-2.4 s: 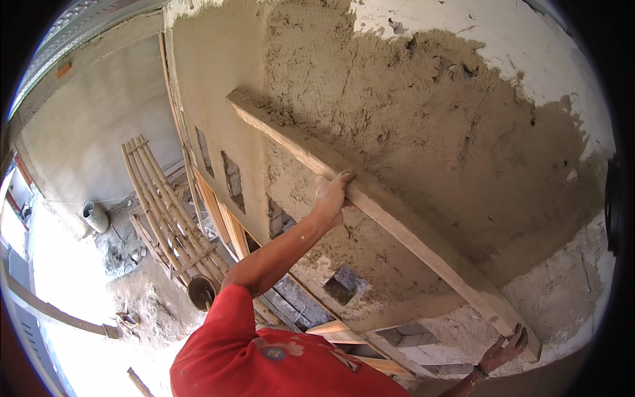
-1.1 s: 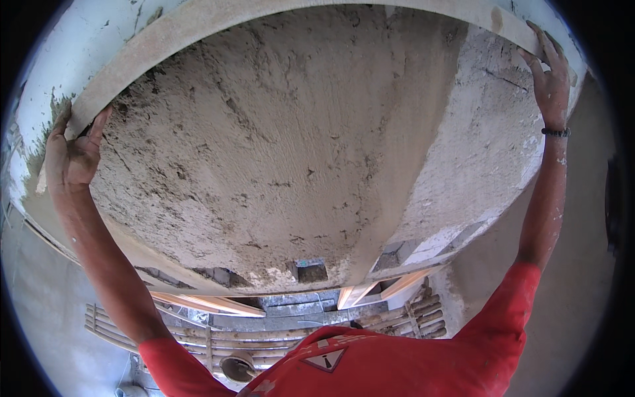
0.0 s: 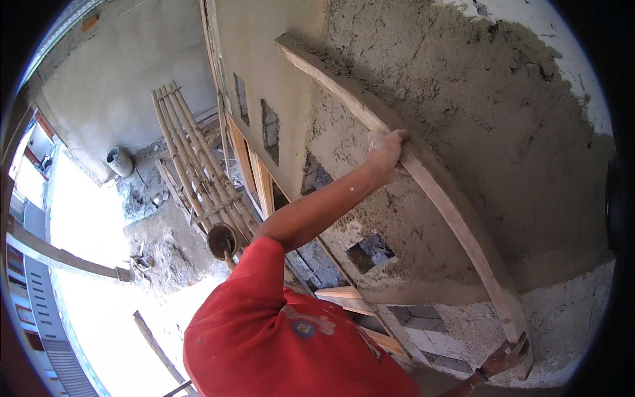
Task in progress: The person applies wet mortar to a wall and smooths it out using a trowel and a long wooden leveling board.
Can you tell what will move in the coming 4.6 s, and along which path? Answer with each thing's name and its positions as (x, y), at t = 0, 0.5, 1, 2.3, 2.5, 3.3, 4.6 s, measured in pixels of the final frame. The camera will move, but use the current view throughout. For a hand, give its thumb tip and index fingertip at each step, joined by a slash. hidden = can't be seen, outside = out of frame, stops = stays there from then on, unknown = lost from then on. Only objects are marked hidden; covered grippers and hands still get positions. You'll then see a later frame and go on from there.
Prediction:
long wooden leveling board: (429, 174) (399, 206) (379, 232) (383, 223) (391, 206) (396, 207) (272, 243)
left hand: (406, 131)/(406, 137) (383, 178)/(379, 181) (364, 205)/(366, 207) (372, 198)/(373, 196) (380, 183)/(380, 181) (377, 184)/(375, 185) (235, 238)/(247, 238)
right hand: (512, 338)/(526, 334) (480, 345)/(493, 347) (471, 346)/(468, 343) (448, 342)/(462, 342) (455, 341)/(471, 340) (480, 372)/(486, 367) (466, 286)/(462, 180)

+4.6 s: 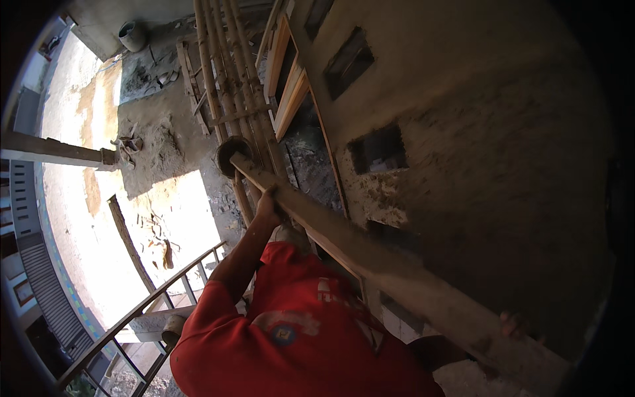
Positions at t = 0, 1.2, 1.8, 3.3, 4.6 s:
long wooden leveling board: (352, 248) (361, 269) (388, 192) (161, 137) (174, 181)
left hand: (274, 184)/(286, 185) (274, 191)/(284, 191) (254, 158)/(262, 162) (166, 134)/(151, 129) (115, 178)/(99, 173)
right hand: (492, 377)/(534, 334) (484, 365)/(514, 335) (513, 287)/(571, 220) (318, 247)/(316, 238) (239, 180)/(242, 176)

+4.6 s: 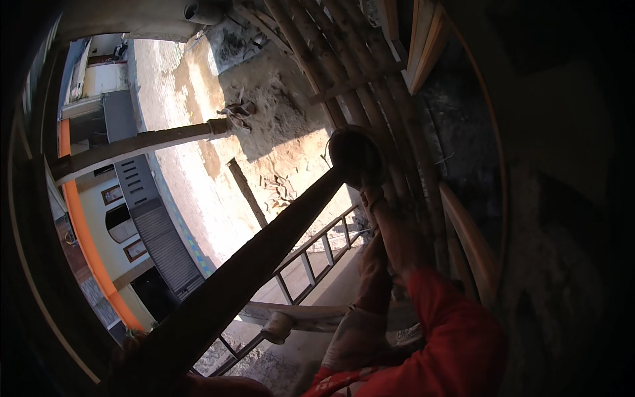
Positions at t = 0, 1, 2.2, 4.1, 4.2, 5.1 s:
long wooden leveling board: (238, 278) (160, 350) outside hidden hidden hidden
metal trowel with wooden handle: (365, 189) (288, 304) (297, 305) (411, 251) (425, 244) hidden
left hand: (133, 343)/(114, 334) (187, 346)/(157, 325) outside/(113, 374) unknown
right hand: (369, 196)/(374, 186) (366, 391)/(358, 364) (369, 373)/(356, 352) (429, 277)/(433, 253) (444, 280)/(450, 260) (452, 373)/(448, 370)

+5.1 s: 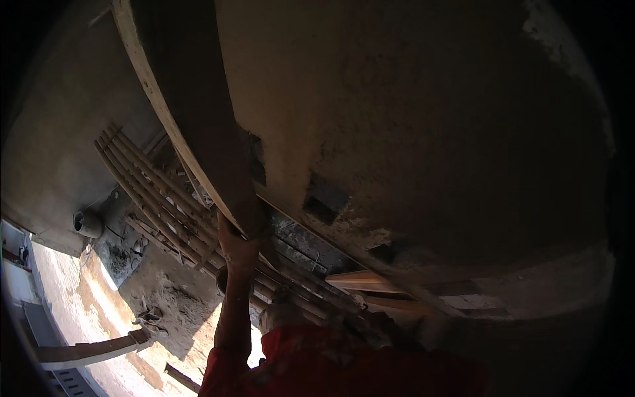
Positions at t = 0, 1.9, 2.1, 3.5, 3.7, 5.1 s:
long wooden leveling board: (220, 169) (497, 325) (495, 326) (491, 343) (488, 343) (484, 332)
left hand: (268, 230)/(235, 203) (457, 343)/(470, 318) (454, 340)/(467, 317) (482, 358)/(493, 341) (479, 356)/(488, 340) (469, 345)/(479, 320)
right hand: (367, 317)/(368, 322) (425, 340)/(421, 346) (420, 343)/(415, 350) outside outside outside

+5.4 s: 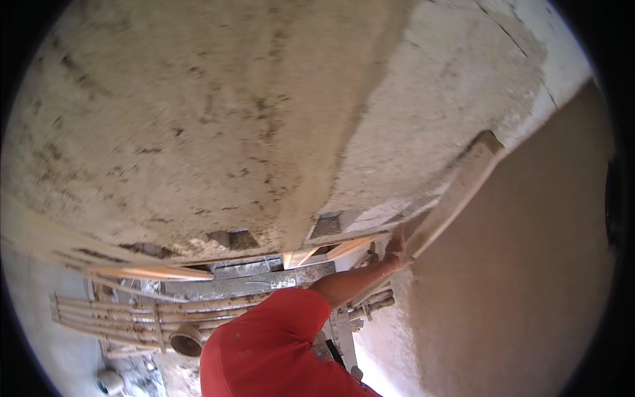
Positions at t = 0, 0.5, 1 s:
metal trowel with wooden handle: (356, 374) (357, 337) (357, 293)
left hand: (413, 258)/(399, 225) (291, 292)/(288, 289) (219, 326)/(219, 325)
right hand: (369, 349)/(366, 359) (372, 309)/(377, 315) (362, 307)/(367, 316)

